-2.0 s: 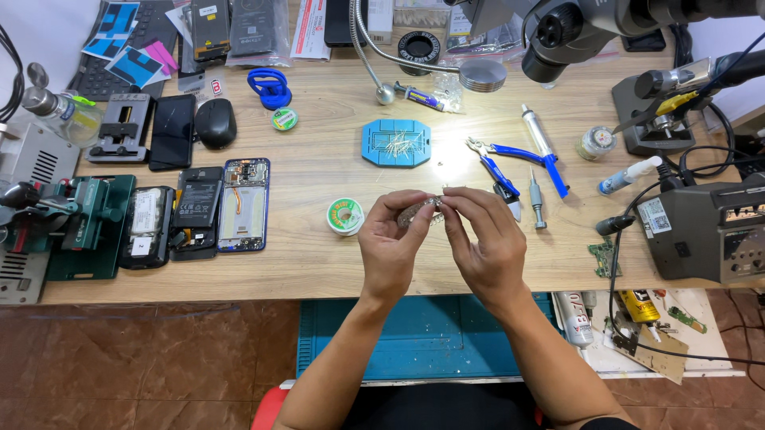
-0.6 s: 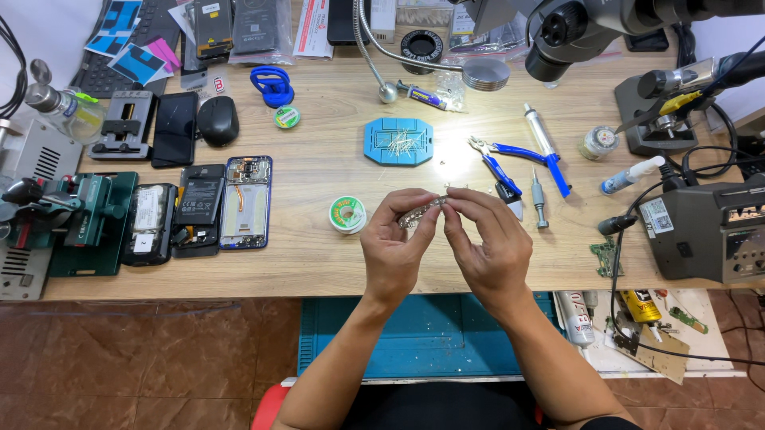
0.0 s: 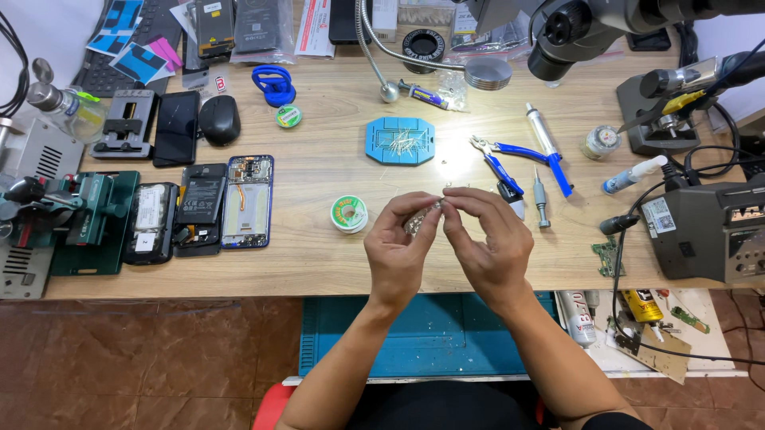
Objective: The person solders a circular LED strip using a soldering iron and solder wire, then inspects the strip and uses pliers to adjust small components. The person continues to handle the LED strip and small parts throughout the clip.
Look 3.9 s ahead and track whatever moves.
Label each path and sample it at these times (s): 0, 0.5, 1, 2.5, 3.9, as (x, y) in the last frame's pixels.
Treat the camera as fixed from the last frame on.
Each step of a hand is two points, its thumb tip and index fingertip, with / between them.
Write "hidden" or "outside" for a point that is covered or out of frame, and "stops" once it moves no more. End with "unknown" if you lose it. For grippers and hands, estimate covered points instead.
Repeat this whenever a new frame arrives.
circular LED ring board: (422, 217) (427, 220) (419, 214) (406, 201) (429, 184)
left hand: (438, 211)/(432, 196) (446, 203)/(443, 196) (440, 208)/(440, 207) (399, 187)/(397, 176) (444, 198)/(443, 183)
right hand: (448, 198)/(449, 198) (460, 191)/(459, 195) (444, 205)/(446, 196) (460, 187)/(460, 184) (451, 188)/(446, 192)

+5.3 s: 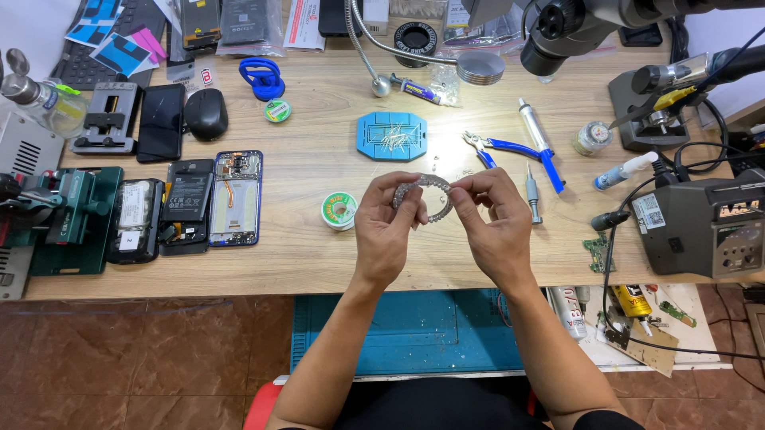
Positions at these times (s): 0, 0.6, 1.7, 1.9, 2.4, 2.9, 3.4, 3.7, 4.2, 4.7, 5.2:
circular LED ring board: (423, 198) (423, 203) (423, 201) (423, 201) (422, 203) (428, 203) (431, 204) (423, 211) (425, 211) (422, 217) (427, 210)
left hand: (417, 192)/(415, 174) (421, 195)/(420, 181) (432, 202)/(424, 186) (434, 203)/(425, 187) (435, 204)/(427, 188) (438, 208)/(430, 190) (441, 213)/(434, 193) (440, 213)/(432, 196) (438, 214)/(435, 199) (437, 216)/(436, 200) (421, 190)/(421, 185)
right hand: (451, 186)/(454, 186) (445, 189)/(447, 187) (444, 194)/(446, 190) (444, 194)/(445, 191) (449, 192)/(447, 190) (445, 198)/(449, 197) (448, 196)/(450, 195) (440, 203)/(442, 199) (444, 203)/(445, 200) (440, 208)/(449, 202) (433, 201)/(435, 188)

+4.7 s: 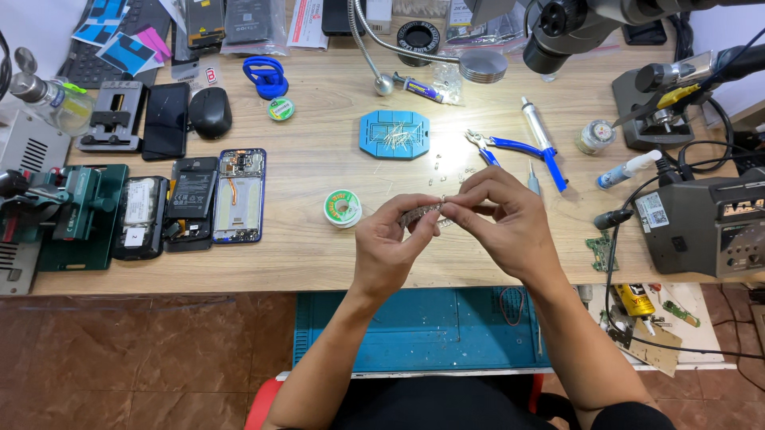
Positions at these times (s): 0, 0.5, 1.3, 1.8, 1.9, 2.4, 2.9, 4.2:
circular LED ring board: (424, 214) (429, 208) (403, 201) (406, 203) (411, 203) (420, 203) (428, 204) (427, 212)
left hand: (440, 213)/(439, 197) (424, 187)/(424, 183) (384, 178)/(387, 174) (389, 181)/(393, 175) (395, 182)/(399, 177) (405, 180)/(410, 175) (414, 181)/(419, 174) (422, 195)/(424, 183)
right hand: (443, 206)/(451, 199) (436, 198)/(438, 186) (474, 198)/(474, 194) (460, 176)/(460, 171) (478, 168)/(474, 162) (488, 166)/(482, 160) (476, 173)/(474, 168) (455, 191)/(458, 189)

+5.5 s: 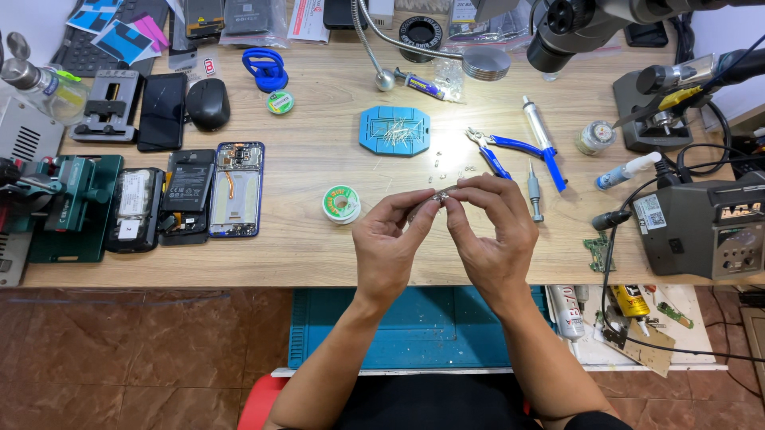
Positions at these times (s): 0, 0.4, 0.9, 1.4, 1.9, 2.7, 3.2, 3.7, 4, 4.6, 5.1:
circular LED ring board: (430, 201) (438, 197) (439, 199) (440, 199) (441, 189) (450, 177) (442, 182) (439, 180) (433, 178) stops
silver gooseneck lamp: (485, 63) (485, 63) (485, 63) (485, 63) (485, 63) (485, 63) (450, 85) (441, 95) stops
left hand: (439, 205)/(434, 188) (440, 207)/(434, 189) (439, 209)/(434, 190) (442, 210)/(436, 191) (439, 196)/(436, 180) (437, 162)/(440, 158) (433, 165)/(435, 162) (427, 165)/(429, 161) (425, 164)/(426, 159) (434, 163)/(430, 152) (434, 164)/(430, 152)
right hand: (449, 196)/(452, 192) (445, 202)/(448, 197) (451, 202)/(453, 195) (451, 200)/(453, 193) (446, 190)/(450, 186) (514, 103)/(509, 102) (500, 107)/(498, 111) (497, 111)/(488, 112) (451, 156)/(454, 155) (443, 162)/(445, 159) (444, 160)/(445, 158)

